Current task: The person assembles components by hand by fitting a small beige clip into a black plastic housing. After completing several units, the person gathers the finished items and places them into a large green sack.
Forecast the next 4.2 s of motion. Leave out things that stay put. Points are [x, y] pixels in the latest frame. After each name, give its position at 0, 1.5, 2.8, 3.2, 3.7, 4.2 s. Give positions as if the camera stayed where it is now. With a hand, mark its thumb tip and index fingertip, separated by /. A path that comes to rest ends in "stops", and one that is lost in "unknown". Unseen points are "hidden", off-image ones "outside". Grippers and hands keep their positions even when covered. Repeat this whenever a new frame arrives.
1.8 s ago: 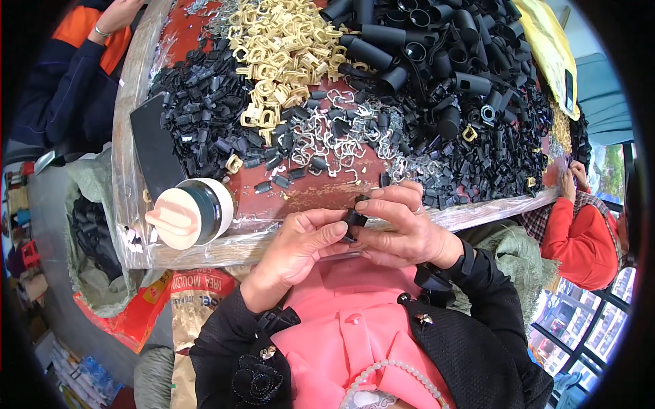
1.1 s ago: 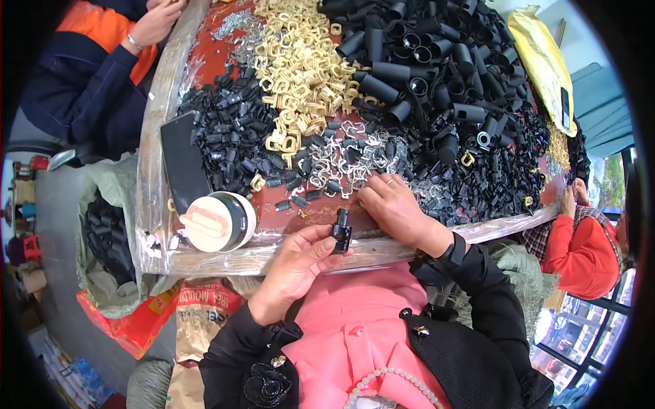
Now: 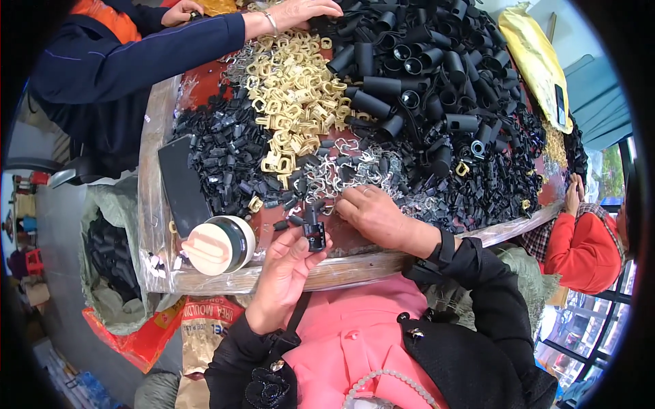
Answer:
small black plastic housing: [314, 231] [335, 232] [314, 246] [309, 225] [319, 225] [336, 235]
small beige clip: hidden hidden hidden [327, 217] [341, 231] [341, 244]
left hand: [299, 240]/[313, 227] [321, 244]/[335, 229] [311, 263]/[317, 245] [307, 242]/[313, 222] [313, 238]/[322, 221] [332, 252]/[335, 235]
right hand: [346, 216]/[342, 208] [358, 229]/[362, 228] [295, 190]/[294, 176] [335, 230]/[334, 210] [346, 241]/[348, 225] [341, 259]/[355, 241]

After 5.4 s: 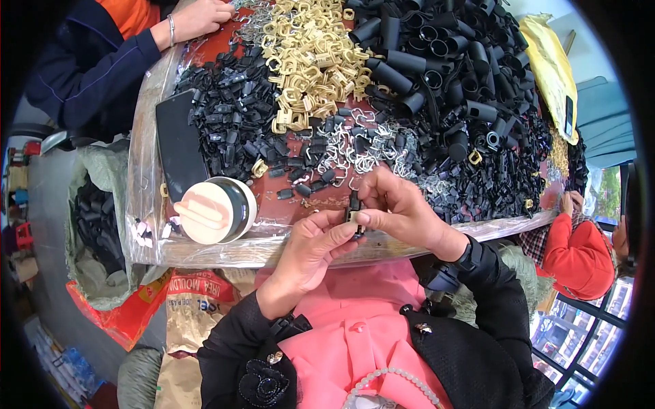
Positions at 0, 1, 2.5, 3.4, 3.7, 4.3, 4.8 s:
small black plastic housing: [354, 214] [343, 203] [353, 208] [353, 205] [355, 215] [362, 199] [365, 201]
small beige clip: [353, 217] [343, 211] [353, 216] [351, 212] [354, 219] [363, 204] hidden
left hand: [346, 222]/[354, 212] [333, 212]/[344, 205] [349, 223]/[353, 208] [348, 222]/[355, 208] [351, 227]/[356, 211] [353, 211]/[361, 198] [354, 205]/[365, 197]
right hand: [360, 214]/[363, 206] [367, 161]/[366, 146] [368, 215]/[360, 199] [364, 217]/[366, 203] [370, 222]/[374, 214] [375, 210]/[378, 187] [369, 209]/[369, 195]

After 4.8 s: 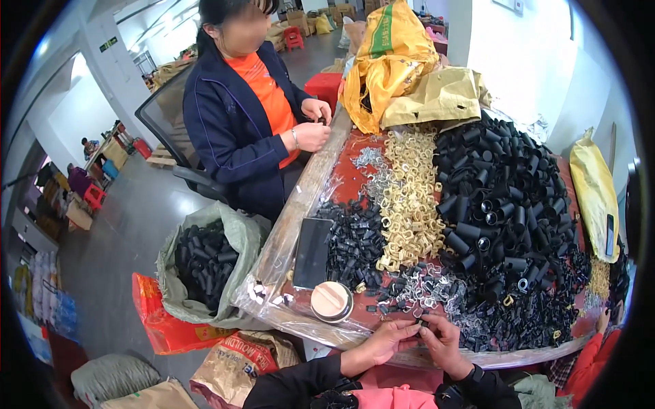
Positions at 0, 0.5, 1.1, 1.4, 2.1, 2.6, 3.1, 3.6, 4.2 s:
small beige clip: hidden hidden hidden hidden [406, 318] [410, 328] [411, 324] [416, 325] [421, 325]
black plastic tube with strap: [456, 243] [456, 243] [458, 246] [452, 243] [448, 306] [431, 327] [430, 326] [428, 330] [432, 335]
left hand: [413, 326]/[422, 323] [419, 328]/[427, 332] [415, 326]/[422, 328] [412, 332]/[418, 328] [402, 318]/[408, 310] [412, 333]/[413, 321] [415, 327]/[417, 316] [419, 326]/[415, 310] [423, 341]/[424, 319]
right hand: [422, 330]/[425, 320] [422, 336]/[427, 324] [457, 260]/[463, 247] [448, 255]/[455, 241] [456, 290]/[443, 295] [444, 306]/[427, 319] [444, 312]/[429, 324] [444, 325]/[416, 313] [455, 327]/[421, 312]

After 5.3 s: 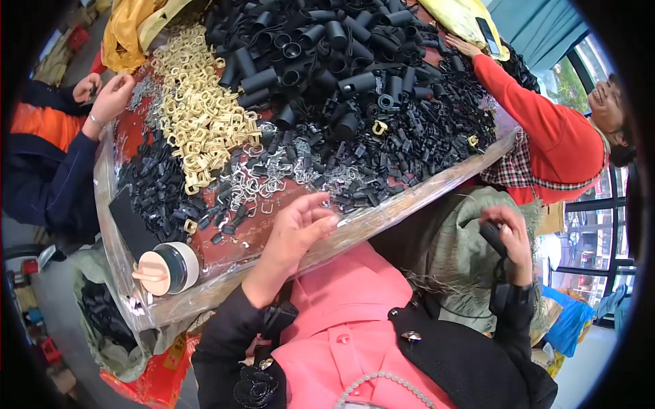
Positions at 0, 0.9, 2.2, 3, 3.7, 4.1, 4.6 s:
black plastic tube with strap: [494, 237] [468, 259] hidden hidden hidden hidden hidden
left hand: [335, 217]/[330, 193] [336, 158]/[324, 144] [339, 171]/[338, 150] [258, 224]/[272, 227] [269, 236]/[282, 231] [304, 234]/[301, 224] [305, 229]/[300, 228]
right hand: [499, 229]/[484, 219] [463, 266]/[479, 256] [458, 296]/[463, 294] [346, 212]/[343, 204] [334, 208]/[329, 202] [322, 215]/[320, 206] [307, 220]/[302, 217]

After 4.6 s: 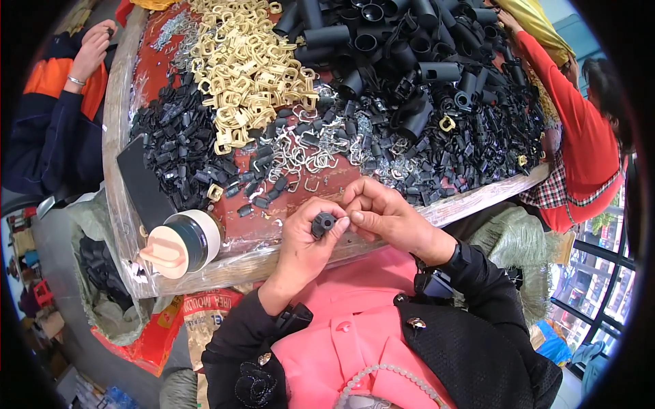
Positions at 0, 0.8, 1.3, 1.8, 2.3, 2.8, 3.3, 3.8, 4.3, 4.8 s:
small black plastic housing: [323, 224] [315, 212] [342, 216] [353, 222] [308, 209] [302, 204] [303, 192] [308, 193] [316, 201] [314, 201]
bent silver metal clip: hidden hidden hidden hidden hidden [328, 159] [330, 179] [330, 203] [332, 219] [332, 210]
left hand: [346, 219]/[340, 217] [338, 212]/[335, 206] [327, 213]/[342, 201] [346, 230]/[358, 213] [298, 221]/[315, 203] [291, 216]/[306, 202] [290, 203]/[305, 187] [291, 204]/[311, 191] [299, 212]/[318, 197] [297, 210]/[317, 197]
right hand: [354, 212]/[347, 206] [349, 213]/[355, 212] [359, 230]/[356, 224] [364, 239]/[361, 231] [339, 176]/[335, 168] [338, 163]/[337, 156] [333, 173]/[336, 184] [334, 183]/[340, 205] [334, 199]/[333, 218] [342, 217]/[340, 209]

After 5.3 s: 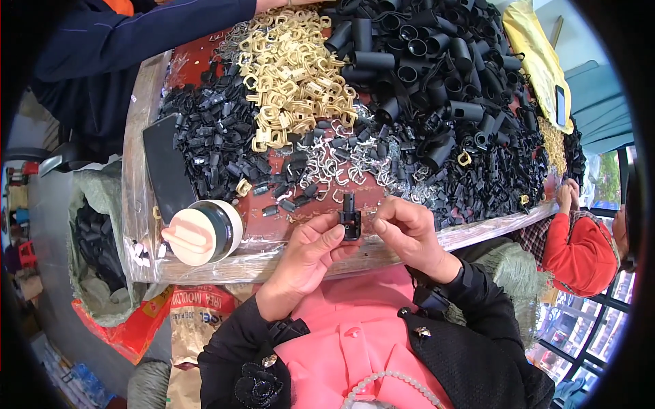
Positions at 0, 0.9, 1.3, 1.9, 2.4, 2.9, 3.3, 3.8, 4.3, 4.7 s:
small black plastic housing: [350, 218] [355, 225] [353, 229] [350, 227] [345, 231] [354, 231] [358, 235] [352, 229] [341, 226] [337, 226]
bent silver metal clip: [360, 226] [360, 232] [357, 233] [356, 233] [348, 242] hidden hidden hidden hidden hidden
left hand: [337, 227]/[352, 215] [343, 232]/[356, 223] [341, 237]/[354, 230] [338, 236]/[348, 223] [330, 239]/[348, 227] [341, 244]/[355, 231] [350, 245]/[361, 233] [343, 245]/[353, 231] [332, 239]/[341, 221] [329, 240]/[337, 222]
right hand: [373, 228]/[380, 227] [366, 229]/[371, 226] [366, 228]/[368, 229] [373, 222]/[373, 225] [369, 234]/[368, 237] [365, 243]/[370, 237] [369, 249]/[371, 243] [362, 249]/[366, 239] outside unknown

